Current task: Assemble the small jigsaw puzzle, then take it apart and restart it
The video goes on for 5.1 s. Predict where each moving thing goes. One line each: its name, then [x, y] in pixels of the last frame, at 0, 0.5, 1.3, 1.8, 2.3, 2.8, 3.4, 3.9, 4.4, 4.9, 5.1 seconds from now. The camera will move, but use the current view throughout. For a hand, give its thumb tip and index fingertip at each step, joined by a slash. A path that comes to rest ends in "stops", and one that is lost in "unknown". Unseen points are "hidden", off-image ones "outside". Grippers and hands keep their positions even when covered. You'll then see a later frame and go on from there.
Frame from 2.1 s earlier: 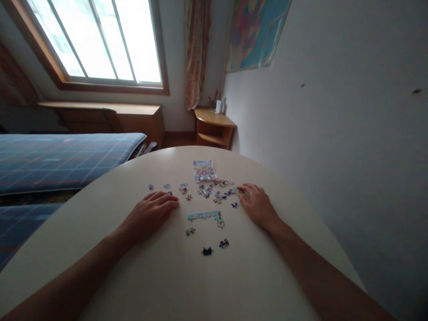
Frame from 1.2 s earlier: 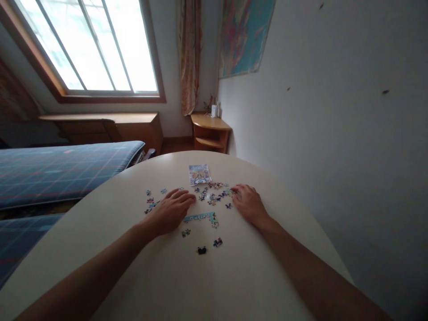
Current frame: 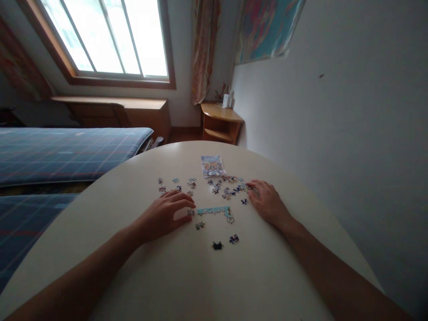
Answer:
light multicolored jigsaw piece: [191, 212] [191, 213] [190, 216] [190, 215] [194, 216] [197, 217] [198, 223] stops
left hand: [192, 217]/[195, 211] [193, 217]/[194, 207] [186, 215]/[187, 216] [188, 217]/[187, 215] [191, 216]/[194, 216] [193, 215]/[196, 216] [196, 218]/[200, 222] [196, 218]/[197, 219] [193, 221]/[197, 222] [198, 231]/[196, 221] [194, 231]/[198, 225]
right hand: [250, 191]/[246, 185] [250, 191]/[246, 184] [250, 191]/[246, 185] [250, 190]/[247, 181] [221, 222]/[213, 214] [219, 233]/[211, 221] [213, 277]/[202, 240] [213, 283]/[201, 242] [215, 279]/[201, 238] stops

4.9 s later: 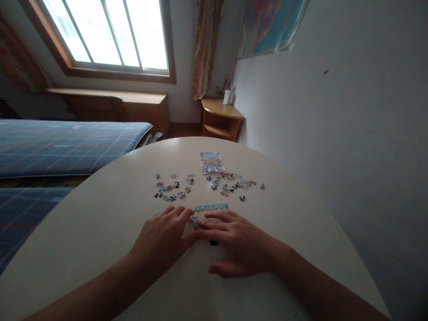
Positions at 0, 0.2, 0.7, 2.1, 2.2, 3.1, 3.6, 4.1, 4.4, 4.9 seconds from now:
blue patterned jigsaw edge piece: hidden hidden hidden [238, 185] [238, 185] [237, 188] [241, 188] [240, 188] [235, 191] [200, 207]
left hand: [195, 227]/[193, 217] [191, 227]/[195, 222] [192, 228]/[197, 221] [180, 197]/[181, 187] [180, 197]/[181, 187] [180, 198]/[181, 187] [180, 198]/[181, 187] [180, 197]/[181, 187] [180, 198]/[182, 187] [197, 221]/[194, 189]
right hand: [210, 275]/[196, 234] [210, 275]/[198, 234] [212, 272]/[200, 240] [251, 185]/[246, 181] [250, 185]/[246, 181] [240, 190]/[239, 187] [242, 190]/[241, 188] [242, 192]/[241, 191] [237, 194]/[235, 193] [205, 206]/[201, 205]

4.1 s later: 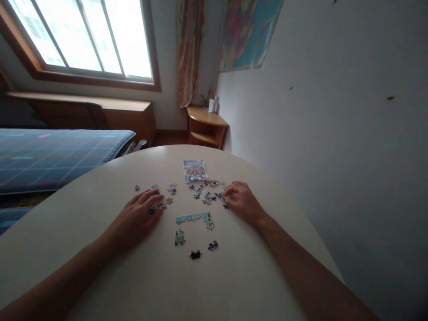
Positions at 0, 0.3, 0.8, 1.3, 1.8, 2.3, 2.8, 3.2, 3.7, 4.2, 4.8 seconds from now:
blue patterned jigsaw edge piece: [223, 194] [218, 198] [183, 217] [180, 225] stops
dark blue and pink jigsaw piece: [213, 245] [213, 245] [213, 245] [213, 245] [213, 245] [213, 245] [213, 245] [213, 245] [213, 245] [214, 246] [216, 260]
left hand: [162, 209]/[164, 197] [162, 209]/[164, 197] [180, 233]/[176, 198] [180, 232]/[176, 200] stops
right hand: [225, 198]/[224, 197] [220, 201]/[218, 200] [188, 216]/[183, 215] [184, 225]/[179, 224] [184, 225]/[179, 224] [184, 226]/[180, 219] [185, 227]/[179, 226] [189, 218]/[182, 219] [183, 227]/[181, 217] [221, 253]/[215, 244] [225, 264]/[220, 260]

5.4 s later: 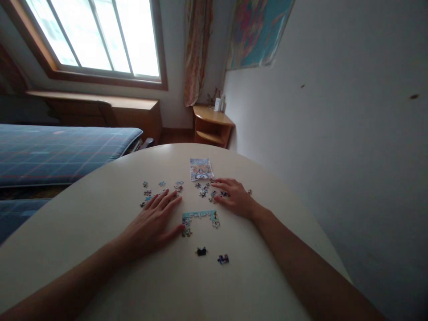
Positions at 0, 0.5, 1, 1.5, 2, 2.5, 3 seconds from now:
right hand: [215, 197]/[211, 186] [223, 187]/[220, 182] [221, 188]/[214, 182] [216, 192]/[212, 191] [221, 189]/[215, 186] [220, 190]/[217, 188] [221, 192]/[222, 191]

